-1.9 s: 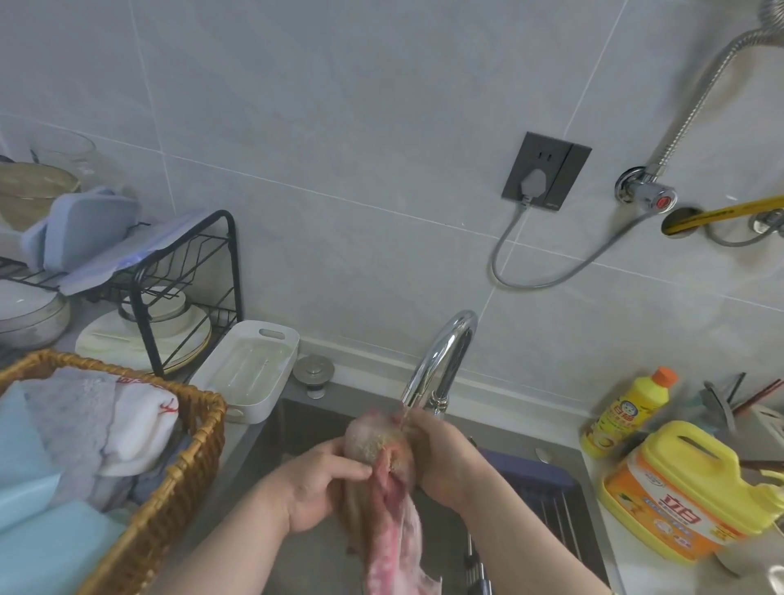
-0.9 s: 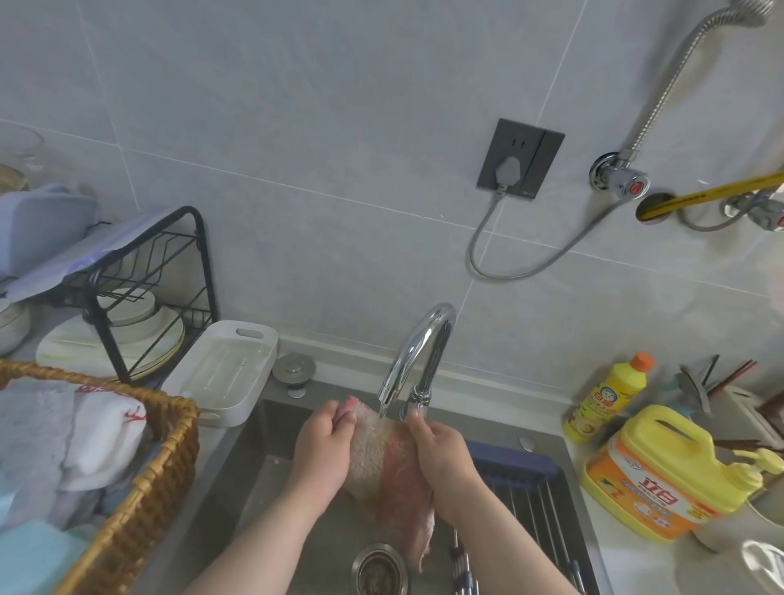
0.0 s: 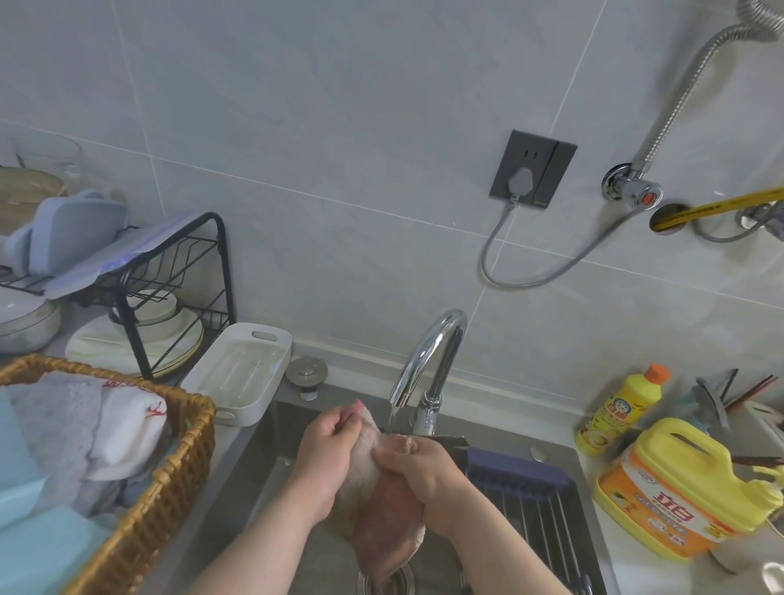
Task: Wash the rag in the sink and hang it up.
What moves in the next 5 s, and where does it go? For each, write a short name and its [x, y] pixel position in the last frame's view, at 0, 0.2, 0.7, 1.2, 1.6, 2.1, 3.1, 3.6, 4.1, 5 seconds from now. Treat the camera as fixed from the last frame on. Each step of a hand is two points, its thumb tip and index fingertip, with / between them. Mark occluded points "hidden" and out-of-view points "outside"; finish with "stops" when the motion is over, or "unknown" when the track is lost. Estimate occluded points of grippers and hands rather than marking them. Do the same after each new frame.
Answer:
pink and beige striped rag: [380, 501] [375, 500] [376, 480] [382, 509] [391, 487] [391, 464] [366, 468] [374, 464] [387, 477] [398, 486]
left hand: [357, 412]/[366, 406] [359, 416]/[367, 421] [358, 424]/[366, 429] [370, 412]/[379, 423] [365, 489]/[367, 475] [376, 426]/[377, 433] [368, 427]/[379, 421] [347, 452]/[351, 422] [357, 465]/[362, 420] [360, 425]/[346, 436]
right hand: [371, 449]/[372, 456] [389, 420]/[377, 446] [397, 438]/[390, 445] [387, 467]/[378, 465] [428, 427]/[411, 437] [416, 434]/[404, 437] [399, 445]/[371, 460] [405, 455]/[408, 419] [423, 469]/[421, 431] [408, 428]/[397, 428]

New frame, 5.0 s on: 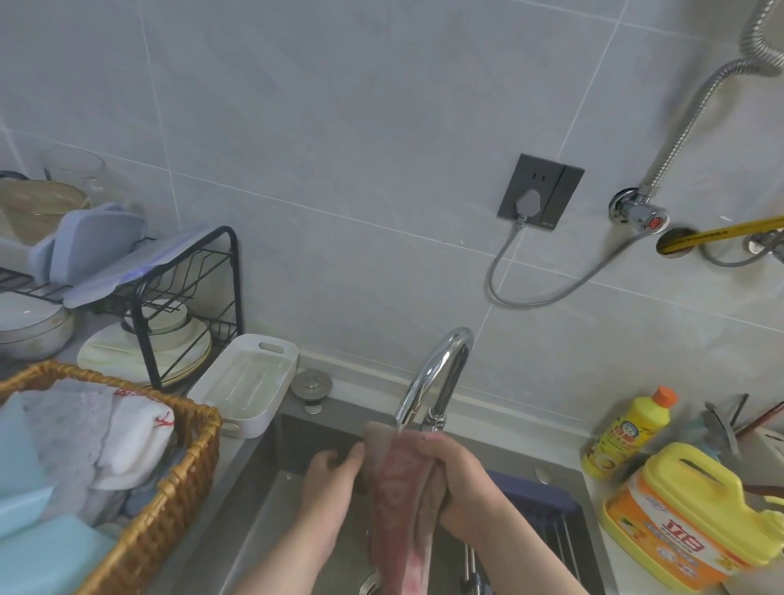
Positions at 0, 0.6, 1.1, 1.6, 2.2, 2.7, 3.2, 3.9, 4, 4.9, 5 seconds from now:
pink and beige striped rag: [402, 505] [406, 485] [363, 518] [371, 515] [361, 516] [357, 521] [356, 515] [359, 517] [362, 512] [426, 538] [428, 527]
left hand: [365, 442]/[350, 452] [371, 454]/[374, 448] [376, 487]/[393, 499] [362, 503]/[369, 500] [376, 515]/[392, 502] [361, 508]/[371, 513] [361, 499]/[370, 499] [363, 552]/[386, 514] [350, 543]/[375, 516] [366, 527]/[418, 487] [381, 544]/[413, 481]
right hand: [413, 446]/[401, 445] [449, 455]/[431, 447] [402, 504]/[390, 509] [401, 519]/[400, 499] [397, 511]/[388, 485] [467, 444]/[463, 446] [471, 456]/[466, 459] [406, 443]/[378, 481] [395, 460]/[381, 480] [439, 500]/[425, 503] [459, 489]/[445, 498]

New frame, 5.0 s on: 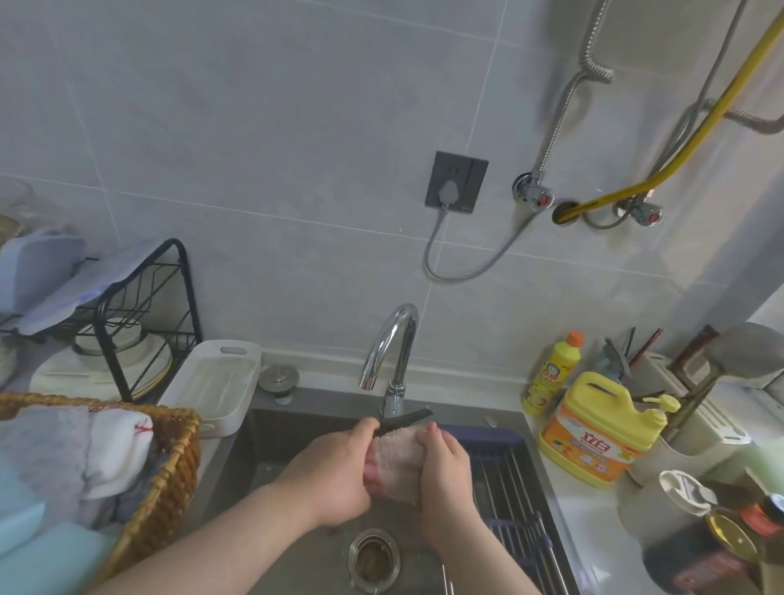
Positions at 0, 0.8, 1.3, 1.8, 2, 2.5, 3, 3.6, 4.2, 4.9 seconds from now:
pink and beige striped rag: [396, 464] [386, 456] [383, 480] [369, 473] [372, 460] [373, 473] [359, 485] [377, 482] [364, 487] [378, 483]
left hand: [359, 484]/[380, 432] [356, 497]/[371, 461] [330, 482]/[360, 450] [361, 524]/[372, 494] [341, 485]/[354, 457] [336, 482]/[359, 451] [356, 536]/[374, 516] [353, 497]/[359, 474] [365, 535]/[389, 509] [317, 485]/[340, 481]
right hand: [417, 431]/[406, 440] [430, 414]/[390, 439] [385, 469]/[378, 471] [389, 436]/[380, 435] [393, 427]/[379, 416] [378, 449]/[370, 456] [384, 450]/[379, 455] [387, 448]/[398, 454] [383, 449]/[382, 441] [374, 444]/[360, 465]

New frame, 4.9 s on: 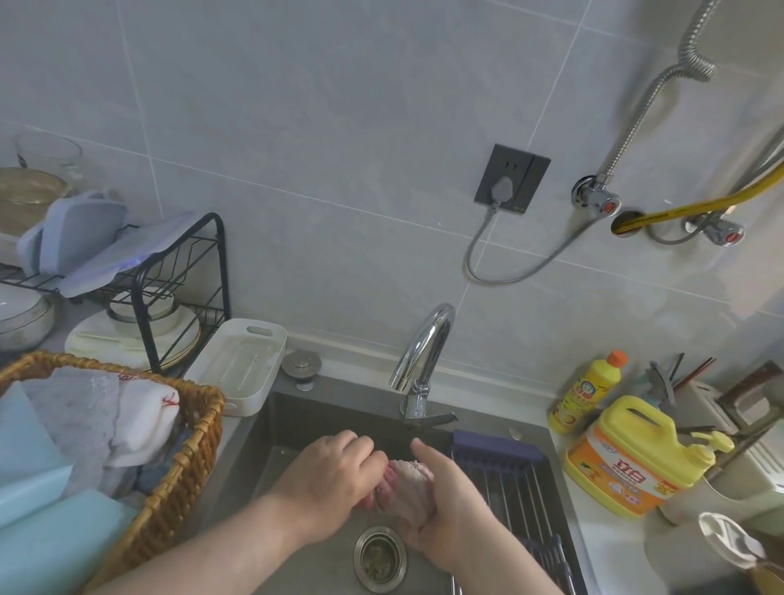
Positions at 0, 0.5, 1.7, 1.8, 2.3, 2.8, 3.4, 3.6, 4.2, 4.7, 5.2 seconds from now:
pink and beige striped rag: [403, 491] [394, 494] [409, 485] [405, 484] [401, 474] [392, 458] [406, 473] [397, 468] [393, 464] [392, 476] [403, 445]
left hand: [340, 484]/[363, 483] [369, 535]/[384, 514] [368, 493]/[383, 479] [385, 493]/[386, 473] [382, 534]/[389, 508] [397, 498]/[401, 483] [340, 479]/[373, 459] [382, 483]/[384, 469] [372, 509]/[379, 490] outside [342, 450]/[363, 430]
right hand: [402, 449]/[385, 468] [418, 465]/[426, 479] [412, 455]/[405, 464] [421, 454]/[420, 457] [421, 442]/[438, 446] [403, 418]/[400, 428] [399, 432]/[390, 455] [417, 437]/[429, 451] [413, 412]/[420, 429] [414, 410]/[417, 424] [441, 398]/[404, 425]

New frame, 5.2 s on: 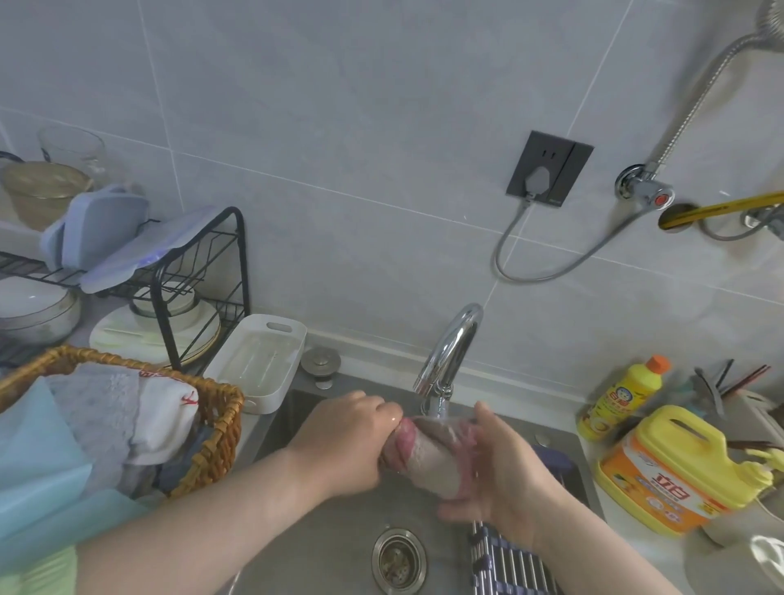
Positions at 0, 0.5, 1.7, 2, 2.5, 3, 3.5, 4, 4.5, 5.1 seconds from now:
pink and beige striped rag: [428, 455] [431, 465] [414, 475] [420, 446] [416, 451] [389, 502] [447, 529] [505, 499] [669, 531] [561, 492]
left hand: [363, 458]/[385, 438] [403, 477]/[410, 456] [393, 526]/[407, 515] [410, 497]/[422, 479] [378, 414]/[402, 434] [389, 450]/[392, 425] [411, 527]/[420, 500] [407, 407]/[383, 462] [704, 348]/[662, 344] [635, 47]/[701, 88]
right hand: [470, 406]/[429, 433] [449, 433]/[469, 448] [435, 411]/[456, 434] [448, 403]/[449, 411] [458, 423]/[461, 440] [399, 484]/[399, 476] [467, 473]/[454, 471] [618, 365]/[582, 417] [756, 226]/[665, 305] outside/[771, 380]

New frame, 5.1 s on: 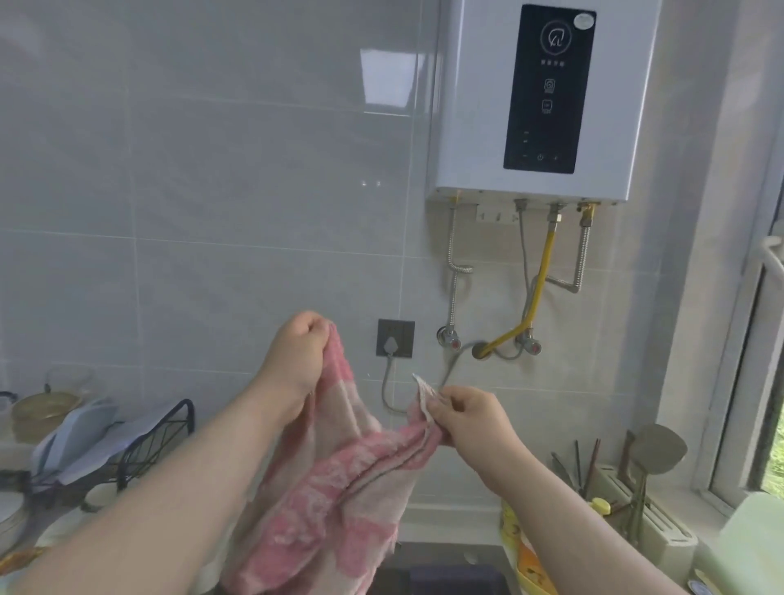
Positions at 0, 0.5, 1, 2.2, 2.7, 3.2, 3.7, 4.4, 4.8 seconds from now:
pink and beige striped rag: [337, 491] [354, 401] [329, 365] [351, 380] [384, 423] [399, 401] [368, 422] [354, 397] [344, 390]
left hand: [324, 323]/[335, 335] [348, 227]/[351, 230] [295, 208]/[301, 206] [308, 370]/[308, 313] [336, 458]/[322, 406] [362, 510]/[372, 487] [350, 300]/[351, 300] [362, 238]/[358, 232] [349, 237]/[346, 225]
right hand: [429, 403]/[426, 423] [366, 459]/[352, 436] [389, 316]/[373, 335] [382, 315]/[377, 295] [407, 342]/[402, 323] [407, 295]/[404, 274] [433, 379]/[431, 379] [382, 445]/[379, 427] [375, 441]/[376, 420]

